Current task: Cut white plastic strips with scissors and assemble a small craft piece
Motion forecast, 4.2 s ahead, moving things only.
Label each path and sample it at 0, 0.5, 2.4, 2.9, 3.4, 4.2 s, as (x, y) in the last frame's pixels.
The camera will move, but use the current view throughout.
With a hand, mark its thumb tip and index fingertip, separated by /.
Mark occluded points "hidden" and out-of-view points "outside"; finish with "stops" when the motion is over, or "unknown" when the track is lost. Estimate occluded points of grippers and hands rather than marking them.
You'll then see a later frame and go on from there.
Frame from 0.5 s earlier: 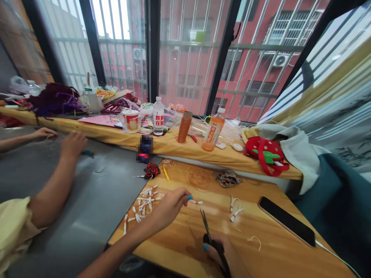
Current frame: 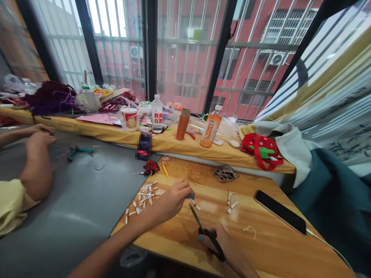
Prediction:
black-handled scissors: (204, 231) (214, 233) hidden (203, 224) (210, 226) (202, 218)
white plastic strip: (195, 205) (192, 199) hidden (269, 218) stops
white plastic strip: hidden hidden (164, 187) (183, 184) (188, 190) (190, 200)
left hand: (187, 191)/(193, 201) (186, 188)/(190, 196) (159, 188)/(165, 181) (172, 182)/(178, 172) (177, 181)/(181, 184) (181, 189)/(188, 191)
right hand: (194, 233)/(208, 254) (202, 233)/(214, 253) unknown

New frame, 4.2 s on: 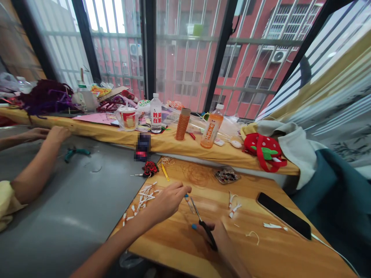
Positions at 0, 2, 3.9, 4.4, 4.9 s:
black-handled scissors: (202, 224) (211, 233) (202, 251) (202, 245) (202, 239)
left hand: (181, 193)/(188, 195) (169, 175)/(169, 176) (196, 204)/(201, 195) (147, 187)/(146, 191) (172, 181)/(174, 177)
right hand: (190, 223)/(205, 240) (203, 240)/(203, 251) (201, 268)/(178, 277) unknown

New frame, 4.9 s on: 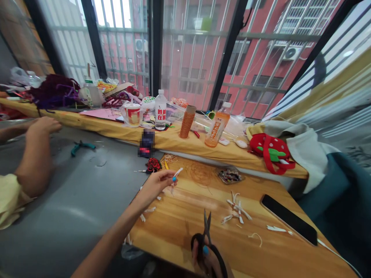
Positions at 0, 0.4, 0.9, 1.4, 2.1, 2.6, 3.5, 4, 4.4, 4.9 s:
black-handled scissors: (205, 239) (205, 234) (205, 229) (203, 231) (197, 231) (197, 233) (197, 241) (211, 231) (202, 227) (194, 231)
white plastic strip: (177, 175) (191, 184) (191, 186) (192, 188) (192, 186) (194, 183) (255, 235) stops
white plastic strip: hidden hidden hidden hidden hidden hidden (152, 195) (189, 196) (191, 204) (191, 200)
left hand: (176, 179)/(178, 175) (195, 189)/(192, 192) (195, 190)/(193, 193) (196, 191)/(194, 194) (194, 188)/(192, 192) (198, 183)/(199, 188) (155, 186)/(156, 189) (179, 187)/(183, 190) (184, 191)/(187, 195) (181, 189)/(188, 193)

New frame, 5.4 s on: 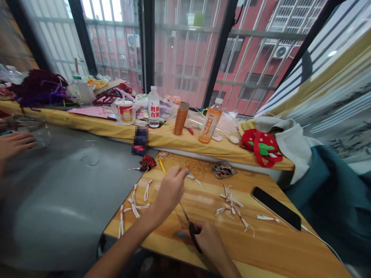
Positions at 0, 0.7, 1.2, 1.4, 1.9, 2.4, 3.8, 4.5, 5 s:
black-handled scissors: (191, 226) (193, 232) (201, 227) (206, 223) (201, 223) (197, 220) (199, 222) (204, 225) (199, 221)
white plastic strip: (194, 179) (259, 241) stops
white plastic strip: (147, 189) (147, 189) (166, 179) (182, 182) (191, 192) (193, 198) (213, 181) stops
left hand: (188, 177)/(194, 175) (142, 185)/(147, 185) (162, 184)/(162, 187) (177, 186)/(179, 186) (182, 186)/(188, 189) (183, 188)/(190, 193) (138, 186)/(139, 189) (185, 183)/(189, 184) (185, 183)/(188, 186)
right hand: (181, 227)/(191, 239) (186, 235)/(192, 243) (191, 230)/(197, 241) (205, 226)/(200, 238) (193, 227)/(202, 241) (186, 222)/(199, 236) (192, 225)/(203, 237) (196, 229)/(196, 235) (194, 225)/(197, 235)

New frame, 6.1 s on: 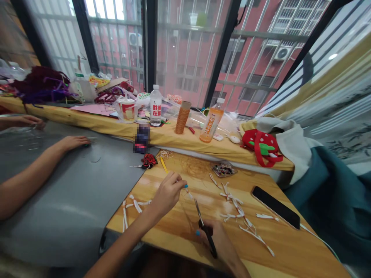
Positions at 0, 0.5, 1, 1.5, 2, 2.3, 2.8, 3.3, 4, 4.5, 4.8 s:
black-handled scissors: (203, 225) (197, 223) (196, 234) (197, 233) (207, 223) (193, 192) (187, 190) (186, 192) (186, 192) (186, 191) (189, 190)
left hand: (182, 183)/(187, 185) (184, 187)/(190, 189) (172, 190)/(175, 186) (161, 190)/(163, 190) (181, 166)/(179, 165) (180, 161)/(177, 162) (181, 168)/(179, 168) (181, 169)/(180, 170) (182, 167)/(178, 171) (182, 169)/(179, 172) (179, 164)/(177, 167)
right hand: (192, 226)/(203, 238) (186, 222)/(195, 238) (187, 234)/(194, 246) (189, 235)/(197, 249) (198, 223)/(205, 238) (187, 194)/(191, 205) (184, 188)/(184, 204) (183, 190)/(184, 207) (178, 190)/(184, 204) (177, 193)/(184, 205) (181, 190)/(186, 205)

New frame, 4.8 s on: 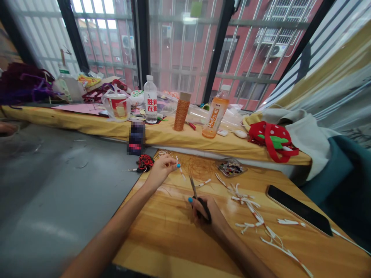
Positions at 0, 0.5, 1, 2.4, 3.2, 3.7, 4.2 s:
black-handled scissors: (197, 198) (195, 198) (196, 195) (212, 188) (200, 206) (200, 204) (203, 202)
white plastic strip: hidden hidden hidden (185, 164) (190, 182) (188, 184) (185, 180)
left hand: (181, 165)/(179, 169) (183, 166)/(183, 169) (183, 166)/(184, 169) (179, 170)/(177, 173) (178, 184)/(172, 180) (175, 184)/(173, 182) (173, 182)/(170, 181)
right hand: (186, 198)/(194, 216) (189, 196)/(193, 218) (187, 193)/(195, 211) (204, 190)/(206, 205) (191, 211)/(204, 219) (191, 210)/(206, 218) (194, 208)/(205, 215)

